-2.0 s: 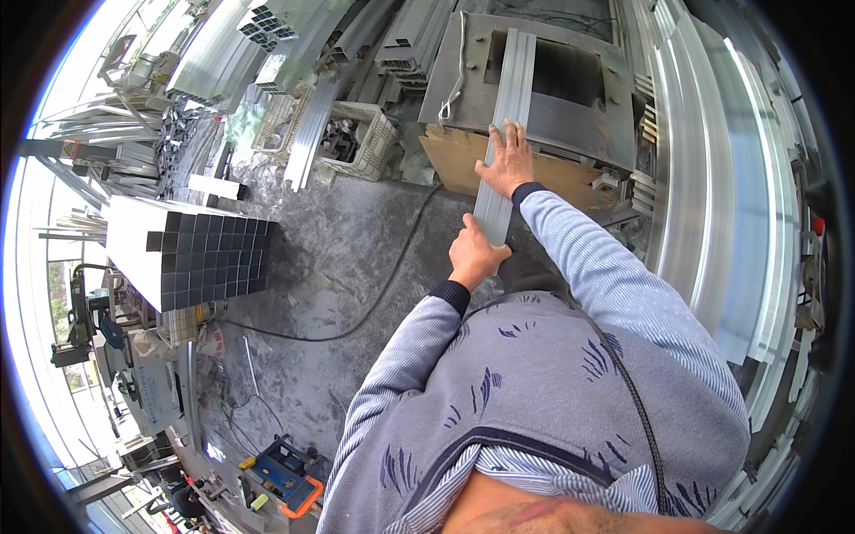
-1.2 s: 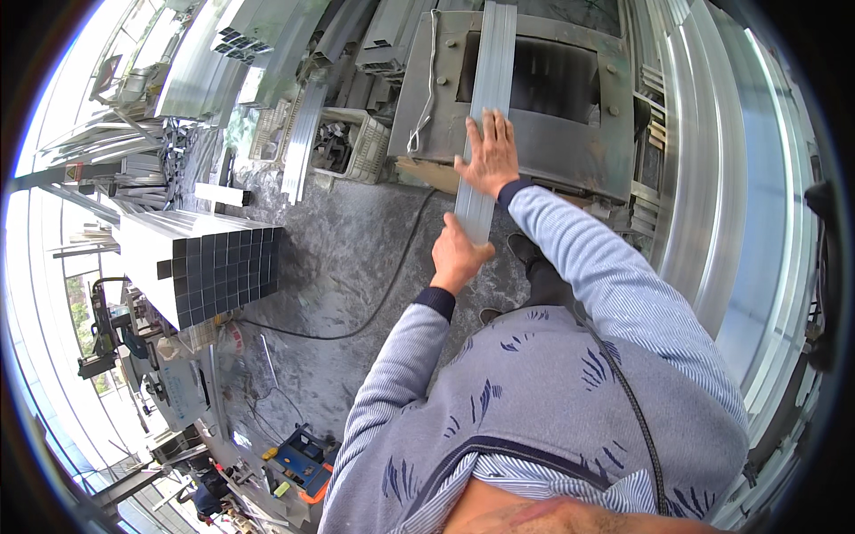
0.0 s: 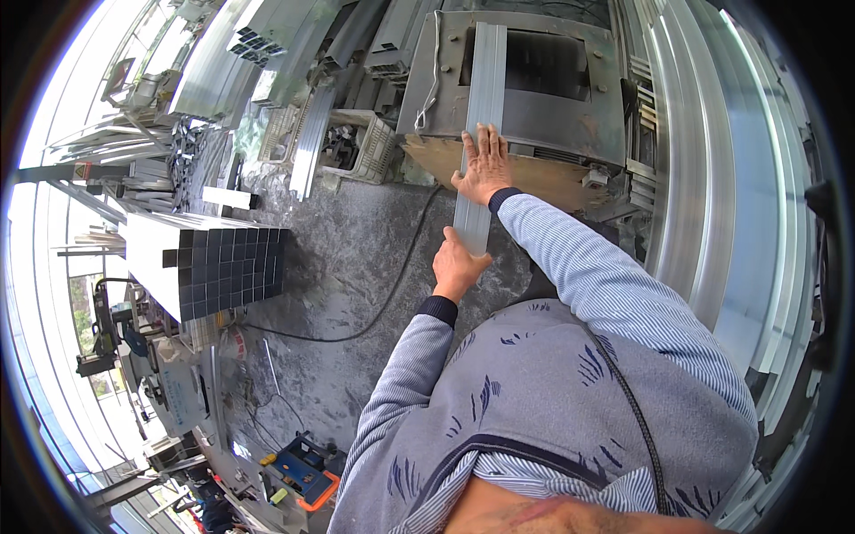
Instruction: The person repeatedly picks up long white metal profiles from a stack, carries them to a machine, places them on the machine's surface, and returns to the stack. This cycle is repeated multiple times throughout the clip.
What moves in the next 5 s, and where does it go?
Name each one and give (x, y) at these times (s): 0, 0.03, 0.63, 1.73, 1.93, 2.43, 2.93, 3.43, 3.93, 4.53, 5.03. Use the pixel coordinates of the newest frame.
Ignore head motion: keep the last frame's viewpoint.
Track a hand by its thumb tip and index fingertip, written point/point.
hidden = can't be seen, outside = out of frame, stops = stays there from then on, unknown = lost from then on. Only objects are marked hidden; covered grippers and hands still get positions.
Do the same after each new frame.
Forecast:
long silver-white metal profile: (482, 128) (481, 132) (474, 167) (487, 79) (490, 97) (481, 160) (478, 104) (503, 68) (498, 130) (479, 211) (479, 222)
left hand: (487, 254)/(455, 236) (486, 260)/(454, 242) (479, 301)/(446, 285) (495, 181)/(461, 164) (495, 226)/(462, 209) (480, 299)/(452, 286) (481, 227)/(452, 212) (511, 157)/(478, 141) (498, 263)/(468, 245) (472, 331)/(445, 314) (454, 317)/(449, 311)
right hand: (459, 170)/(468, 130) (458, 175)/(468, 135) (450, 213)/(469, 167) (469, 103)/(477, 71) (469, 144)/(476, 107) (455, 225)/(465, 182) (456, 152)/(464, 113) (485, 86)/(491, 56) (476, 185)/(483, 145) (462, 258)/(470, 215) (472, 261)/(467, 257)

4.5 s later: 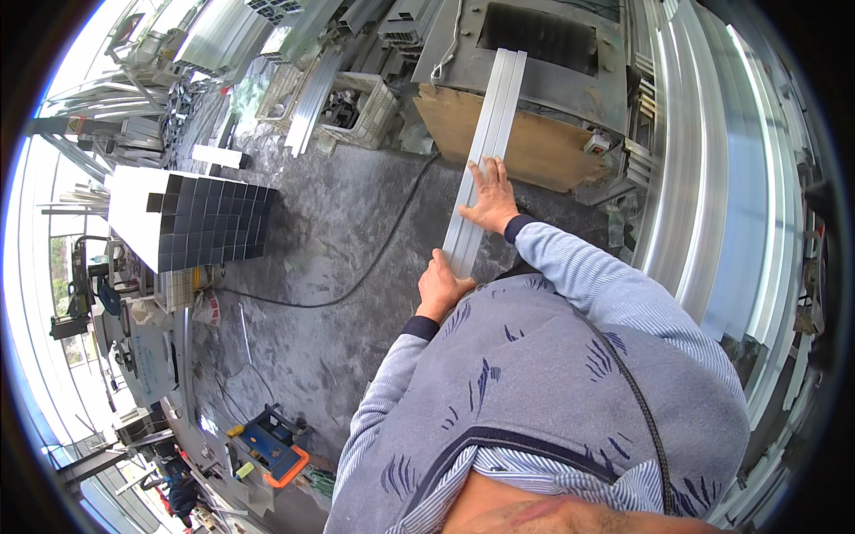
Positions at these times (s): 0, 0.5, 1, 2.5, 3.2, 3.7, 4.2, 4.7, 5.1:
long silver-white metal profile: (486, 158) (484, 169) (487, 166) (501, 97) (505, 41) (503, 80) (491, 125) (487, 84) (516, 32)
left hand: (469, 279)/(442, 260) (452, 263)/(445, 259) (458, 265)/(459, 260) (488, 207)/(484, 205) (506, 99)/(502, 105) (493, 183)/(488, 186) (476, 241)/(473, 240) (477, 188)/(488, 194) (515, 98)/(485, 90)
right hand: (465, 204)/(477, 161) (474, 207)/(468, 206) (472, 211)/(477, 212) (475, 130)/(490, 96) (490, 43)/(500, 20) (480, 109)/(493, 80) (464, 166)/(480, 131) (468, 112)/(489, 73) (499, 35)/(518, 11)

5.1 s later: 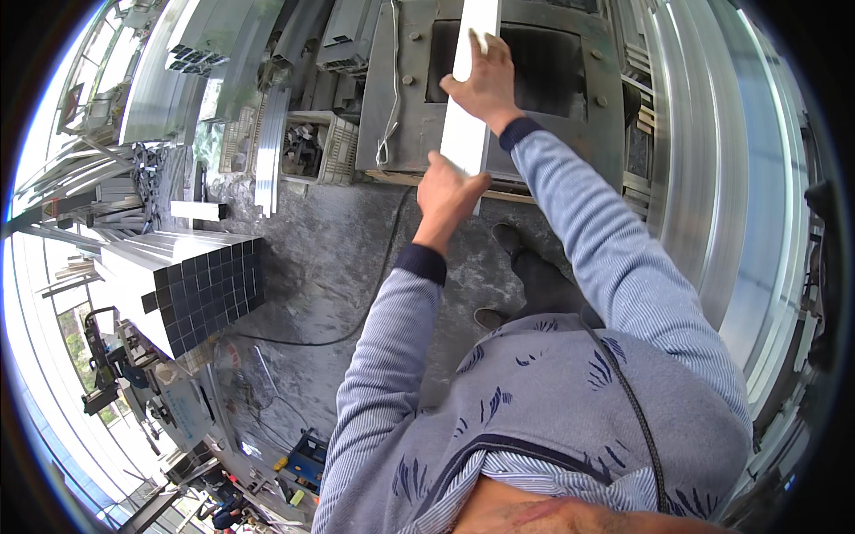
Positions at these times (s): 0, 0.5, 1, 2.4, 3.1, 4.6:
long silver-white metal profile: (473, 77) (472, 93) (464, 183) (468, 92) (463, 214) (471, 154)
left hand: (481, 182)/(444, 169) (484, 228)/(447, 206) (468, 321)/(439, 306) (477, 231)/(442, 209) (461, 341)/(431, 326) (480, 294)/(469, 287)
right hand: (450, 82)/(472, 40) (450, 127)/(459, 85) (439, 243)/(450, 202) (442, 137)/(453, 95) (434, 278)/(444, 235) (453, 156)/(489, 147)

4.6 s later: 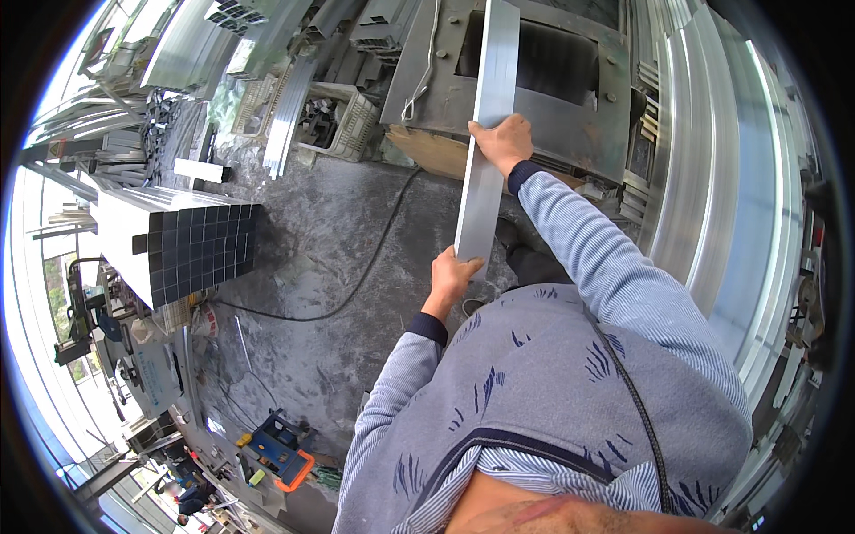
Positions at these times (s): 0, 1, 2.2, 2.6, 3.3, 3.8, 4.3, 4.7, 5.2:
long silver-white metal profile: (490, 123) (475, 160) (500, 66) (489, 103) (472, 173) (463, 213) (460, 228) stops
left hand: (482, 257)/(470, 252) (457, 292)/(452, 279) (494, 164)/(459, 144) (478, 233)/(447, 213) (458, 308)/(428, 292) (451, 336)/(422, 321) (427, 324)/(427, 314) (431, 326)/(435, 318) (441, 331)/(442, 318)
right hand: (473, 122)/(506, 122) (453, 164)/(478, 140) (477, 61)/(496, 34) (465, 123)/(481, 90) (443, 207)/(462, 169) (457, 239)/(480, 205) (449, 260)/(451, 257) (446, 261)/(455, 254) (451, 269)/(457, 259)

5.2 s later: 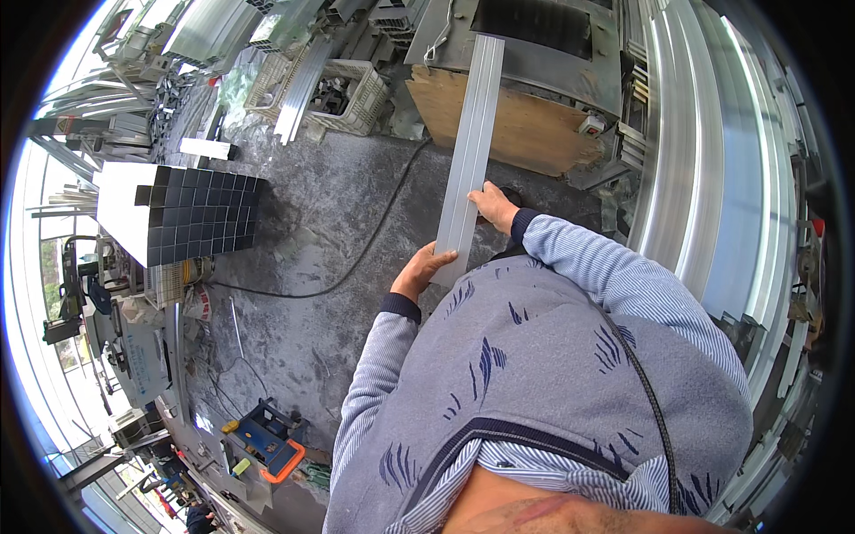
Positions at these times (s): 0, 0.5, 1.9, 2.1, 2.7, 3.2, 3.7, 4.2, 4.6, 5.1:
long silver-white metal profile: (472, 152) (481, 130) (489, 88) (483, 103) (494, 58) (515, 41) (497, 91) (476, 100) (492, 43) (500, 25)
left hand: (458, 252)/(457, 248) (479, 252)/(473, 248) (480, 195)/(474, 192) (473, 219)/(469, 215) (487, 159)/(483, 157) (508, 113)/(501, 116) (484, 201)/(477, 196) (468, 222)/(463, 217) (486, 113)/(494, 123) (499, 103)/(467, 84)
right hand: (467, 194)/(471, 191) (456, 168)/(477, 127) (468, 110)/(484, 80) (462, 131)/(480, 101) (474, 79)/(492, 50) (497, 44)/(515, 22) (475, 114)/(495, 83) (454, 129)/(473, 93) (487, 39)/(506, 25) (480, 36)/(496, 13)

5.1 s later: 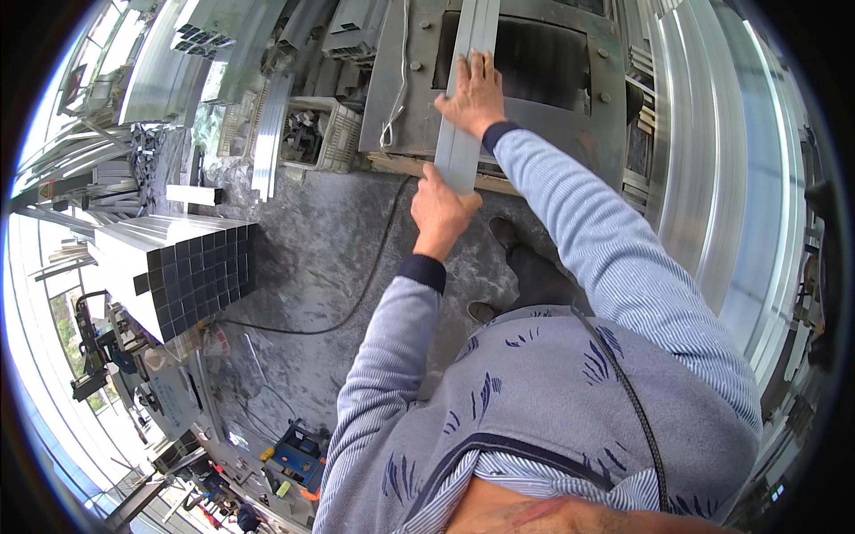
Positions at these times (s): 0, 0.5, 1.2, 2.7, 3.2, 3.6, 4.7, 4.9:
long silver-white metal profile: (469, 80) (464, 164) (456, 128) (458, 217) (448, 268) (421, 355) (411, 471) (424, 479)
left hand: (474, 200)/(434, 177) (461, 305)/(431, 291) (459, 270)/(428, 253) (457, 338)/(427, 319) (442, 371)/(414, 353) (417, 443)/(427, 425) (441, 491)/(449, 469) (447, 489)/(452, 469)
right hand: (445, 96)/(462, 57) (436, 219)/(451, 176) (428, 179)/(444, 135) (432, 255)/(447, 212) (436, 286)/(448, 244) (413, 322)/(418, 318) (472, 273)/(465, 271) (480, 240)/(476, 239)

